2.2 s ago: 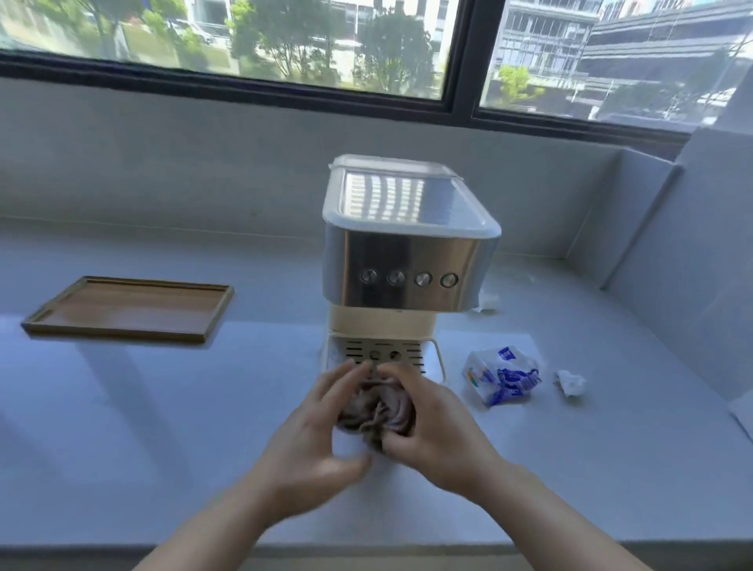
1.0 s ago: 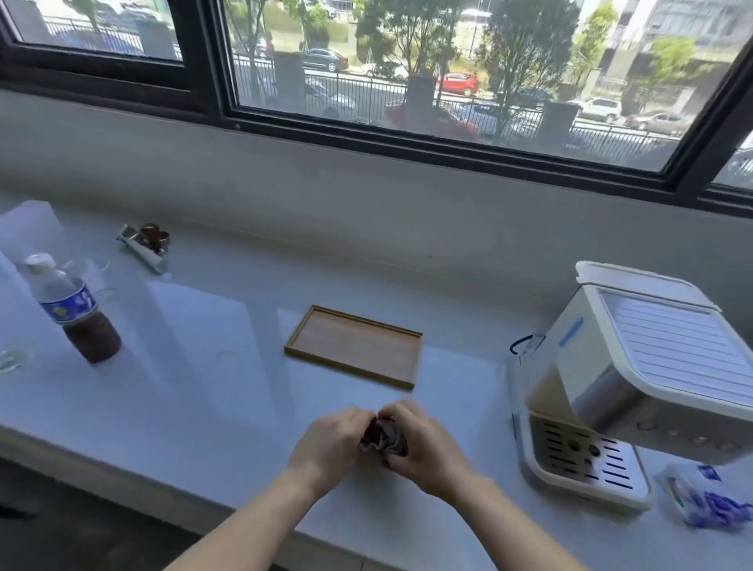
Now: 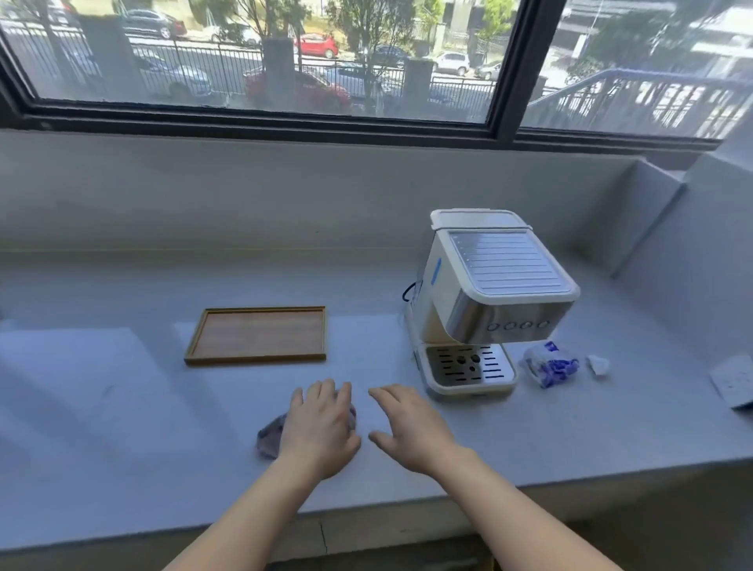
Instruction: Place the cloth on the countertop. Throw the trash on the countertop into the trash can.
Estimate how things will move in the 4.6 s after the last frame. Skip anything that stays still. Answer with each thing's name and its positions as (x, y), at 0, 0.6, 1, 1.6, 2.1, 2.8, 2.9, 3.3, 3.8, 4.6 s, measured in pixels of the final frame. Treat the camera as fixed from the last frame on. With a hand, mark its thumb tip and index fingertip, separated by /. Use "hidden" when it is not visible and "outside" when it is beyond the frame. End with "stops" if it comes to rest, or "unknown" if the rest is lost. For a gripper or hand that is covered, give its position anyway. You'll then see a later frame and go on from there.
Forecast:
crumpled blue and white package: (551, 364) (551, 364) (551, 364) (551, 364) (554, 366) (625, 468) (625, 497) outside outside outside
small white paper scrap: (599, 365) (599, 365) (599, 365) (599, 365) (619, 406) (651, 471) (652, 491) outside outside outside
left hand: (352, 425)/(346, 385) (519, 449)/(506, 405) (595, 447)/(577, 408) (570, 378)/(564, 354) (553, 374)/(558, 364) (684, 519)/(680, 486) (690, 554)/(683, 516) outside outside outside
right hand: (369, 428)/(372, 384) (539, 452)/(542, 408) (624, 457)/(620, 415) (616, 372)/(611, 361) (613, 375)/(599, 365) (719, 481)/(706, 477) (727, 507)/(712, 496) outside outside outside

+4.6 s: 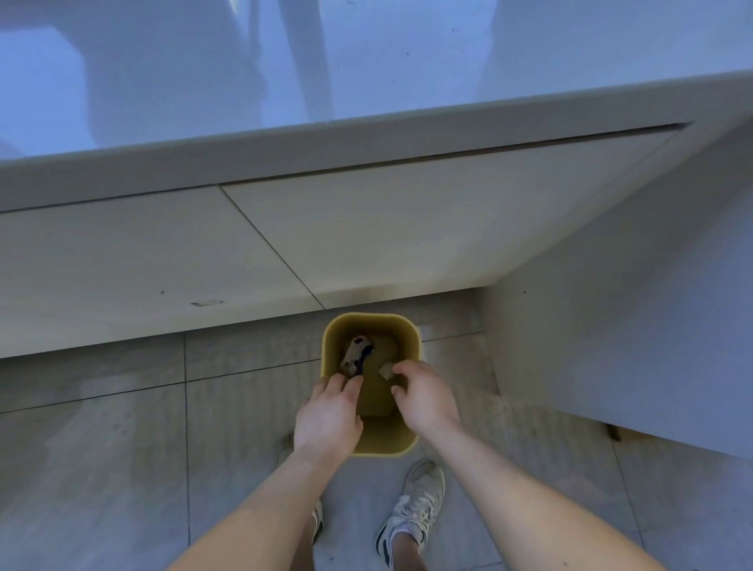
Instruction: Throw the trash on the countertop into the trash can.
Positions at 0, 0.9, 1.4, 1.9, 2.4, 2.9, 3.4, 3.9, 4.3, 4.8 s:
crumpled white tissue: outside outside outside outside outside outside outside outside outside (359, 147)
left hand: (357, 409)/(358, 371) (316, 361)/(305, 255) unknown
right hand: (395, 382)/(393, 364) (423, 304)/(438, 227) outside outside outside outside outside outside outside (655, 4)/(658, 42)

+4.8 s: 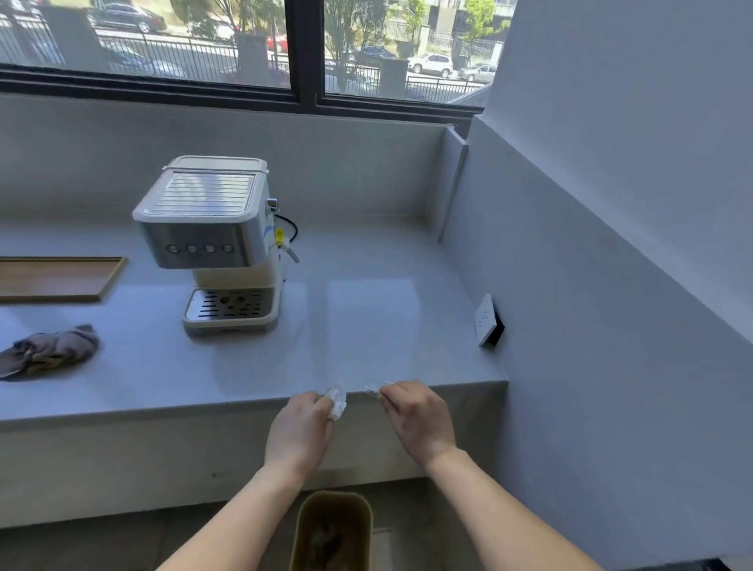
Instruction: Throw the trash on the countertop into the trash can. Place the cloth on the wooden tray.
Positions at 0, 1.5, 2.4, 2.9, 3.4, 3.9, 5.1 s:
crumpled white tissue: (337, 403) (330, 554) (330, 554) (330, 554) hidden hidden hidden
left hand: (331, 412)/(329, 414) outside/(307, 552) (292, 558)/(291, 533) (208, 525)/(200, 488) (77, 470)/(61, 432) outside (20, 355)/(37, 337)
right hand: (386, 399)/(389, 404) (339, 560)/(335, 561) (315, 546)/(319, 529) (259, 490)/(268, 465) (153, 440)/(164, 408) (10, 399)/(26, 368) (23, 360)/(45, 341)

